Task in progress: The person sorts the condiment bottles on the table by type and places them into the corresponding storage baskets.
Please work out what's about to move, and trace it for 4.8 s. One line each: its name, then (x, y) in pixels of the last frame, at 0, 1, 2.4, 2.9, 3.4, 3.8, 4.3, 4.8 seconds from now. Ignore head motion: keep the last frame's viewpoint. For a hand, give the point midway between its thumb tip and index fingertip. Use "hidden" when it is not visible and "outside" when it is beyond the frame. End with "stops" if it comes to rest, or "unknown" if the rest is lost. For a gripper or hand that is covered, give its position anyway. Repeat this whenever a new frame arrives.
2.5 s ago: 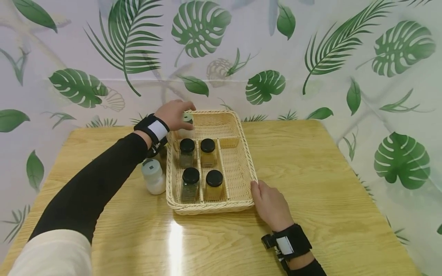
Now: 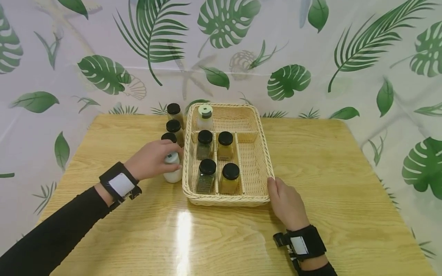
white condiment bottle with blue cap: (173, 168) (171, 165) (179, 142) (193, 127) (208, 120) (212, 115) (223, 114) (231, 113)
left hand: (192, 160) (189, 158) (197, 136) (210, 122) (224, 115) (229, 110) (240, 109) (249, 109)

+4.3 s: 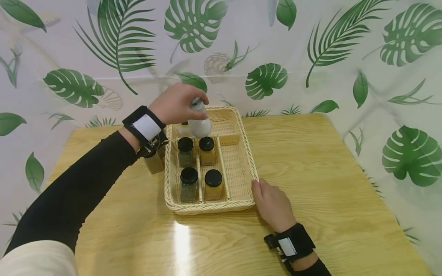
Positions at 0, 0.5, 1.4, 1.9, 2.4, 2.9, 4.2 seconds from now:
white condiment bottle with blue cap: (199, 119) (208, 118) (216, 118) (218, 118) (221, 120) stops
left hand: (216, 113) (226, 112) (233, 114) (235, 115) (238, 117) (239, 118) (242, 117)

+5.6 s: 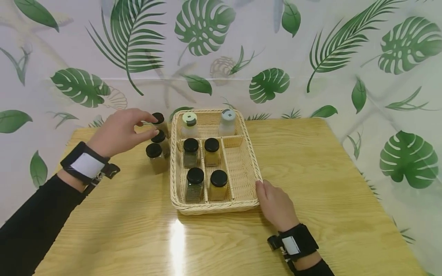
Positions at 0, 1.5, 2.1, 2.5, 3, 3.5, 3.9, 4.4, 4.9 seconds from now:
black-lidded jar of tan spice: (156, 158) (158, 160) (159, 161) (158, 161) (156, 161) (153, 157) (152, 151) (155, 145) (162, 138)
left hand: (170, 129) (177, 151) (178, 154) (177, 154) (175, 154) (173, 151) (170, 144) (174, 137) (181, 131)

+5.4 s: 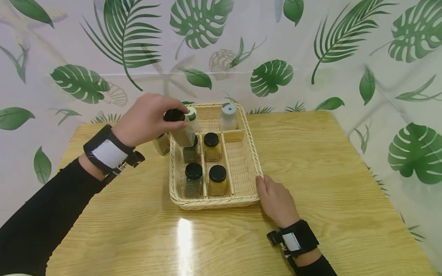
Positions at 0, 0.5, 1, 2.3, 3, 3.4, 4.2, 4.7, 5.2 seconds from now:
black-lidded jar of tan spice: (180, 128) (197, 126) (211, 127) (232, 132) (236, 135) (237, 137) (236, 138) stops
left hand: (197, 121) (215, 119) (229, 121) (251, 128) (255, 131) (255, 132) (254, 135) stops

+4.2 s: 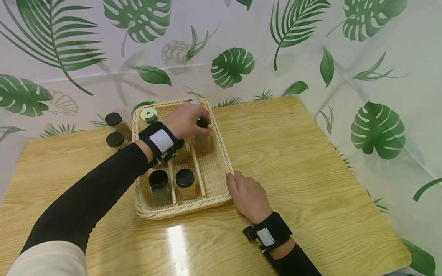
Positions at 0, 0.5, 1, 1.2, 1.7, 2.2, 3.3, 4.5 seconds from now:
left hand: (219, 131) (219, 132) (219, 133) (219, 133) (218, 132) (211, 131) (119, 139) (126, 138)

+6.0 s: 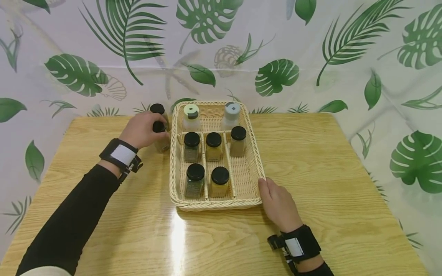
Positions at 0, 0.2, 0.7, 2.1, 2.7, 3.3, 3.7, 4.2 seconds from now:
black-lidded jar of brown spice: (162, 136) (162, 136) (160, 135) (162, 125) (172, 121) (200, 128) (218, 135) (234, 143)
left hand: (179, 130) (179, 130) (178, 130) (179, 116) (191, 112) (217, 119) (236, 127) (250, 136)

